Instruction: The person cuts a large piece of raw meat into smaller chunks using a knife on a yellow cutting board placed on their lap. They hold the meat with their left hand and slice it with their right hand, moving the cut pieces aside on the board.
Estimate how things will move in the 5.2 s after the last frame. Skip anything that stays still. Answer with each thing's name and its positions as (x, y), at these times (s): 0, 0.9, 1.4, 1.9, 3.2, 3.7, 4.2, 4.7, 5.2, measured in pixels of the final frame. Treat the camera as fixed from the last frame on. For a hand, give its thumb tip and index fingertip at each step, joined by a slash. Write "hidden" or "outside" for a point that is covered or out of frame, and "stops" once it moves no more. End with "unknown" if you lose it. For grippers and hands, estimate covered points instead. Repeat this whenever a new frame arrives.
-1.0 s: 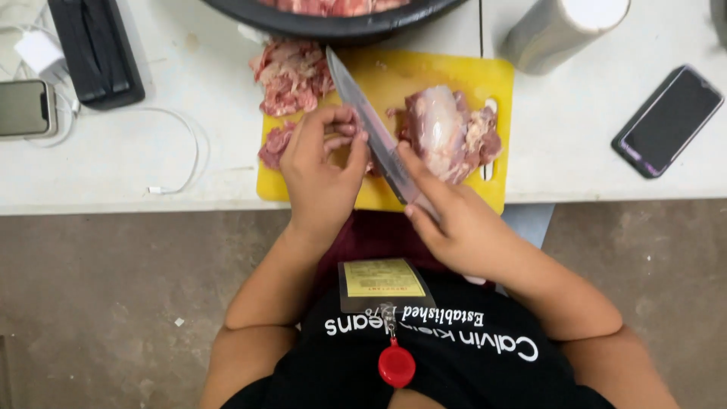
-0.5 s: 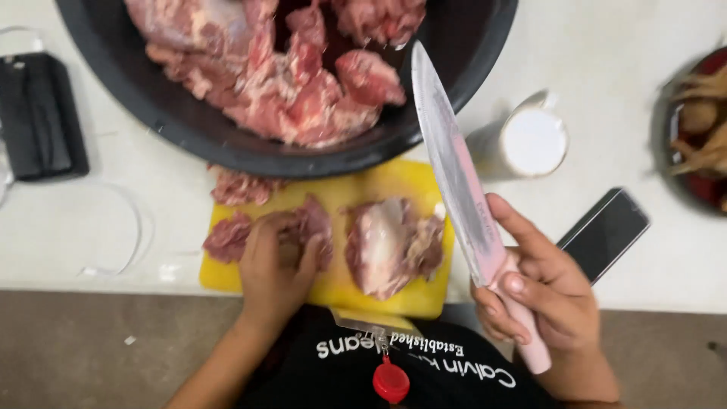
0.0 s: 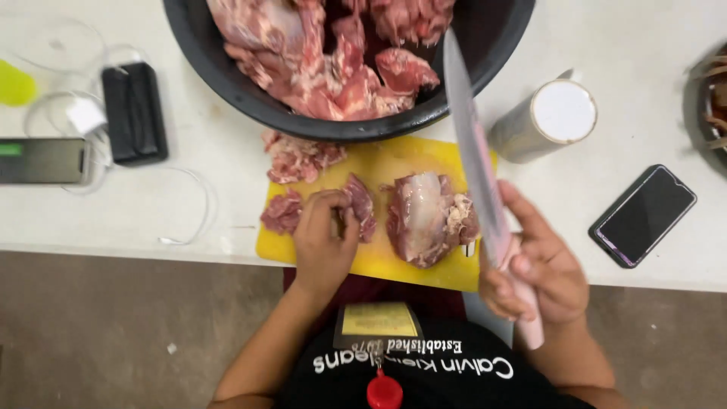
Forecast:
pink-handled kitchen knife: (491, 204) (403, 252) (407, 246) (415, 231) (515, 191) (462, 217) (406, 256) (440, 267) (395, 265)
small chunk of red meat: (357, 208) (352, 219) (356, 215) (358, 206) (365, 208) (356, 216) (355, 214) (362, 227) (360, 224)
left hand: (345, 210)/(345, 204) (346, 214)/(343, 213) (346, 216)/(349, 214) (356, 214)/(360, 213) (359, 211)/(365, 205) (352, 214)/(342, 196) (337, 204)/(318, 176) (348, 212)/(342, 189) (344, 228)/(336, 207)
right hand: (515, 267)/(500, 187) (415, 299)/(418, 256) (422, 298)/(422, 248) (434, 288)/(430, 231) (523, 204)/(499, 141) (466, 261)/(475, 191) (422, 298)/(410, 251) (446, 304)/(449, 253) (405, 297)/(409, 247)

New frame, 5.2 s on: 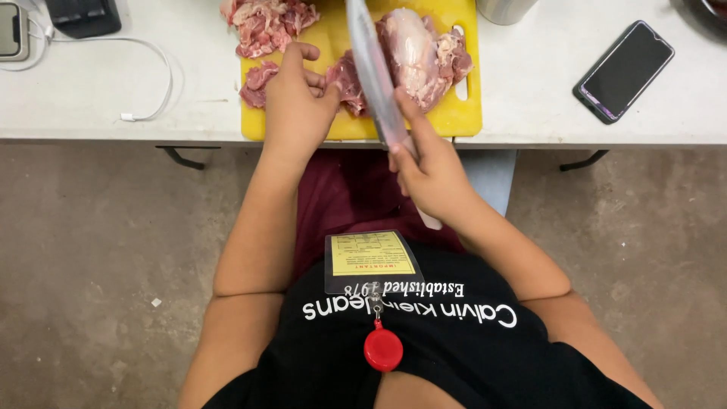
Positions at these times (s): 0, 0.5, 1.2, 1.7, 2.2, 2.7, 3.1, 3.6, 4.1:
pink-handled kitchen knife: (387, 114) (390, 112) (371, 131) (365, 117) (424, 121) (407, 125) (389, 116) (383, 124) (385, 130)
thin slice of red meat: hidden hidden hidden (319, 91) (283, 87) hidden hidden hidden hidden
left hand: (330, 87)/(320, 63) (320, 91)/(327, 85) (317, 84)/(319, 78) (308, 85)/(309, 76) (268, 69)/(256, 41) (322, 69)/(326, 52) (351, 85)/(352, 75) (347, 84)/(346, 77) (347, 82)/(346, 74)
right hand: (400, 148)/(400, 91) (398, 139)/(394, 80) (404, 174)/(378, 120) (394, 150)/(365, 93) (442, 159)/(428, 90) (421, 155)/(415, 98) (395, 137)/(390, 79) (391, 157)/(391, 98) (395, 167)/(393, 105)

